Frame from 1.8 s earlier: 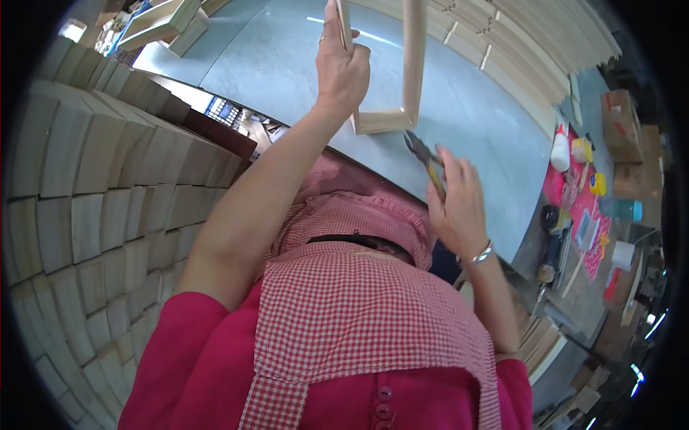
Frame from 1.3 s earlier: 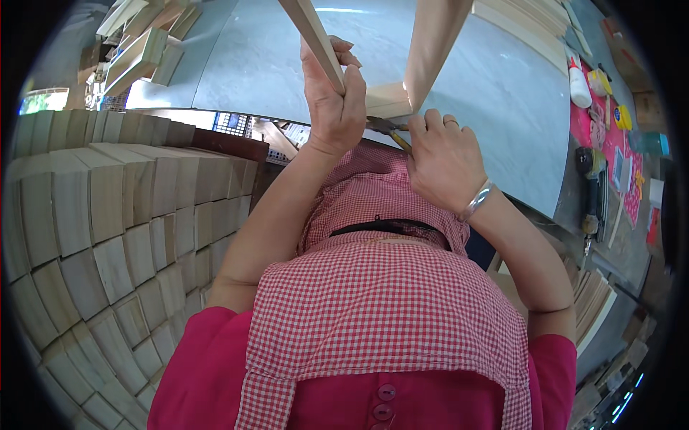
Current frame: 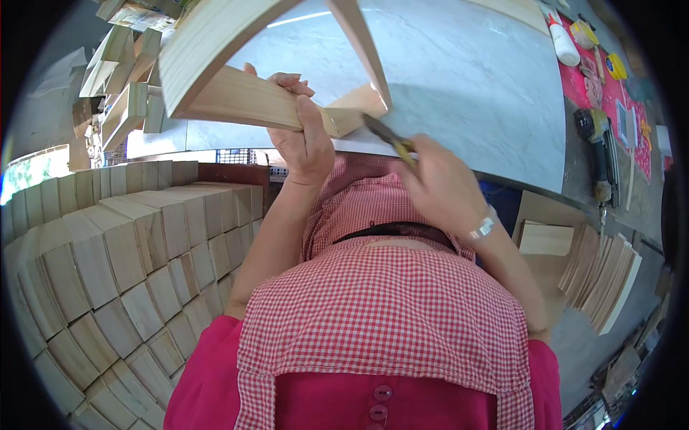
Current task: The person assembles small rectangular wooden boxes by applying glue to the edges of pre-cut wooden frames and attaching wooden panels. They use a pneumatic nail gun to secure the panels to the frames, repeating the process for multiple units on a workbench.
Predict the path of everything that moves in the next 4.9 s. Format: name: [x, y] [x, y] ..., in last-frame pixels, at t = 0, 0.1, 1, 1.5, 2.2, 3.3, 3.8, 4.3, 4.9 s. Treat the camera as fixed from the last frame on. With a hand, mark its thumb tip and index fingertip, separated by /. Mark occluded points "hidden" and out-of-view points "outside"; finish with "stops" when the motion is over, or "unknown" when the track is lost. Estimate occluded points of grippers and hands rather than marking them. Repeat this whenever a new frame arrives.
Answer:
rectangular wooden box frame: [296, 59] [295, 58] [307, 77] [307, 72] [308, 70] [339, 78] stops
yellow-handled pliers: [394, 142] [473, 166] hidden hidden hidden hidden hidden hidden hidden
white glue bottle with red nozzle: [563, 43] [563, 43] [563, 43] [563, 43] [563, 43] [557, 34] [583, 10] [323, 88] [287, 91]
left hand: [305, 98]/[246, 71] [307, 93]/[249, 66] [308, 116]/[298, 119] [388, 103]/[359, 96] [390, 101]/[361, 98] [342, 109]/[342, 95] [371, 105]/[369, 80] [400, 132]/[394, 108] [400, 136]/[399, 123]
right hand: [401, 165]/[413, 152] [468, 187]/[477, 166] [619, 141]/[628, 143] [522, 122]/[530, 111] [416, 131]/[420, 114] [552, 39]/[580, 52] unknown

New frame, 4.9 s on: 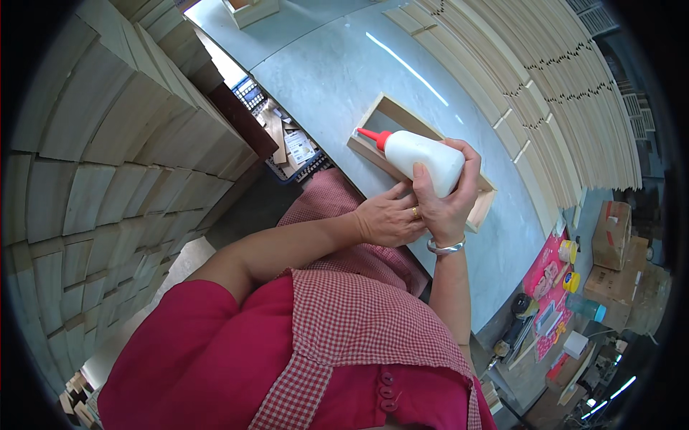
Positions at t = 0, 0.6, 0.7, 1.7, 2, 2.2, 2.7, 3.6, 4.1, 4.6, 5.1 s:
white glue bottle with red nozzle: [420, 159] [438, 124] [440, 126] [520, 225] [523, 234] [513, 218] [519, 227] [500, 259] [420, 174] [476, 232] [506, 273]
left hand: [417, 231]/[424, 223] [419, 226]/[428, 216] [420, 226]/[430, 215] [414, 226]/[440, 204] [412, 225]/[438, 205] [413, 225]/[439, 204] [413, 225]/[439, 204] [415, 227]/[435, 216] [407, 233]/[420, 222] [414, 225]/[430, 217] [409, 226]/[430, 215]
right hand: [415, 167]/[450, 143] [427, 128]/[463, 112] [430, 130]/[466, 115] [512, 225]/[539, 226] [515, 233]/[541, 234] [502, 216]/[531, 216] [511, 225]/[538, 226] [497, 261]/[522, 254] [411, 176]/[447, 157] [471, 231]/[502, 222] [504, 273]/[528, 271]

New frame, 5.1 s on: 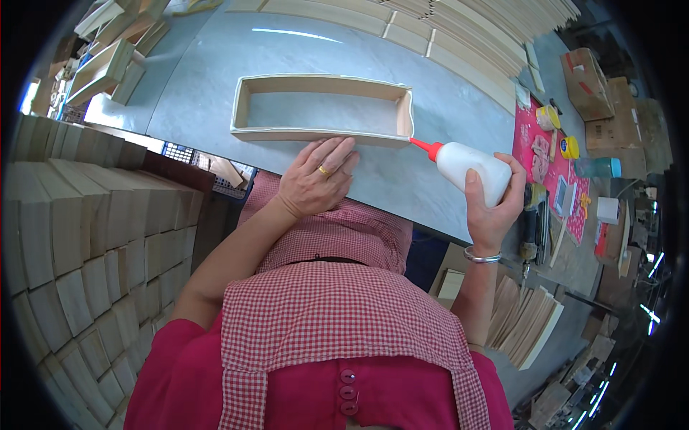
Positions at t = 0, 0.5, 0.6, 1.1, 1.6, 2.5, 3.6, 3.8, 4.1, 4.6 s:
rectangular wooden box frame: [323, 110] [323, 110] [323, 110] [319, 136] [323, 135] [331, 121] [351, 130] stops
white glue bottle with red nozzle: [469, 170] [514, 138] [531, 130] stops
thin wooden panel: hidden hidden hidden hidden hidden hidden [504, 299] [504, 299] [504, 299] [469, 288]
left hand: [346, 177]/[357, 156] [336, 181]/[349, 160] [339, 169]/[354, 143] [319, 159]/[323, 160] [321, 160]/[328, 159] [324, 155]/[328, 154] [333, 141]/[335, 132] [324, 141]/[328, 126] [316, 113]/[323, 70] [344, 146]/[367, 110]
right hand: [469, 172]/[498, 156] [507, 143]/[526, 154] [521, 136]/[539, 148] [487, 111]/[471, 107] [439, 128]/[408, 125] [381, 110]/[377, 116] [535, 156]/[538, 155] [539, 152]/[544, 149] [549, 309]/[549, 313] [445, 272]/[447, 296]

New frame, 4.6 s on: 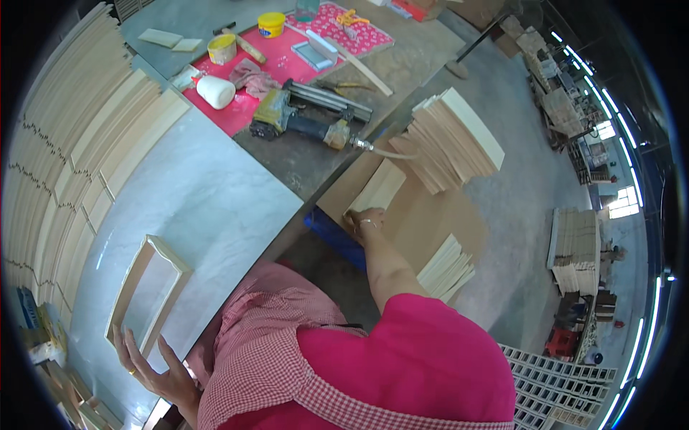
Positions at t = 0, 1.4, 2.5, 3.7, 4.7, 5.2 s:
rectangular wooden box frame: [149, 296] [149, 296] [149, 296] [149, 296] [163, 294] [165, 290]
thin wooden panel: [377, 193] [130, 314] [145, 297] [147, 290] [147, 284] [150, 285]
left hand: [152, 341]/[124, 329] [122, 369]/[122, 352] [140, 362]/[136, 360] [139, 366]/[136, 364] [173, 263]/[142, 261] [173, 259]/[146, 259]
right hand: [350, 211]/[379, 215] [175, 285]/[121, 274] [181, 277]/[140, 257] [191, 262]/[191, 260] [191, 228]/[189, 222] [304, 123]/[306, 93]

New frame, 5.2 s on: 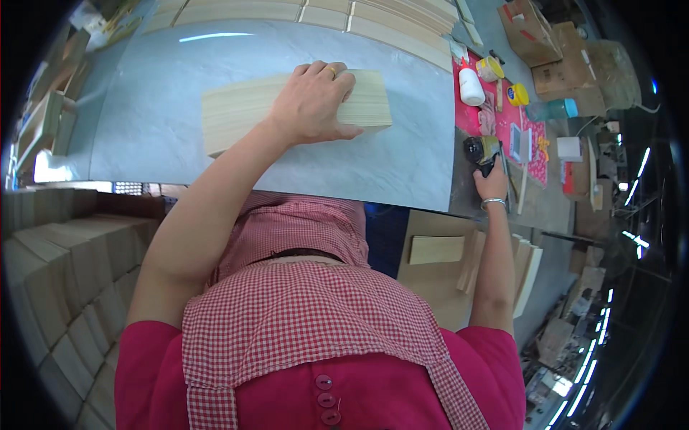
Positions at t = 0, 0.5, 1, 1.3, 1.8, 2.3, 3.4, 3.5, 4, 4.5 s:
rectangular wooden box frame: [296, 127] [301, 128] [302, 128] [304, 129] [295, 133] [308, 120] [273, 127] [271, 127] [277, 121] [228, 105]
thin wooden panel: [296, 107] [298, 108] [299, 107] [298, 107] [286, 106] [300, 102] [283, 102] [282, 102] [285, 105] [237, 90]
yellow pneumatic nail gun: [486, 160] [480, 152] [455, 138] [451, 129] [410, 134] [408, 124] [320, 145] [316, 145] [311, 158] [390, 139]
left hand: [351, 126]/[337, 95] [358, 123]/[345, 87] [360, 123]/[350, 81] [359, 127]/[350, 85] [242, 140]/[237, 106] [264, 137]/[253, 106] [243, 151]/[232, 117] [244, 152]/[232, 117] [247, 156]/[232, 118] [257, 157]/[248, 133]
right hand: [477, 170]/[496, 158] [467, 160]/[481, 157] [440, 153]/[455, 143] [439, 151]/[456, 141] [399, 155]/[417, 136] [397, 146]/[412, 126] [311, 182]/[326, 149] [306, 182]/[321, 152] [302, 196]/[309, 165] [376, 166]/[391, 137]

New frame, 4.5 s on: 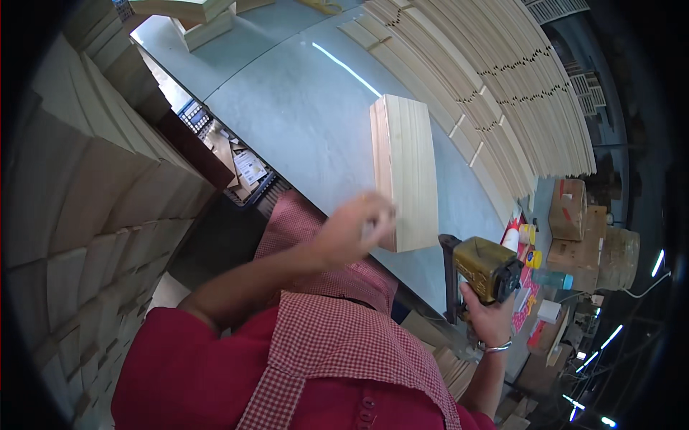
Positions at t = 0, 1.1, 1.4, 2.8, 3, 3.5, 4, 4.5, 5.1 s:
rectangular wooden box frame: [390, 172] [386, 186] [383, 185] [380, 202] [379, 200] [399, 199] [400, 201] [393, 196] [395, 195]
thin wooden panel: [410, 172] [404, 181] [404, 181] [386, 189] [384, 187] [403, 192] [404, 193] [405, 193] [413, 192]
yellow pneumatic nail gun: [481, 274] [463, 276] [463, 274] [485, 265] [483, 265] [468, 260] [469, 255] [469, 258] [432, 252]
left hand: [391, 228]/[395, 206] [389, 94]/[381, 90] [388, 96]/[381, 83] [414, 218]/[416, 181] [411, 219]/[420, 171] [380, 209]/[399, 161] [385, 209]/[401, 163] [343, 221]/[377, 166] [361, 220]/[387, 173]
right hand: [464, 285]/[477, 271] [448, 292]/[458, 275] [446, 291]/[457, 275] [470, 272]/[473, 274] [469, 269]/[472, 274] [454, 272]/[461, 259] [452, 268]/[459, 256] [447, 272]/[457, 259] [411, 272]/[421, 255]

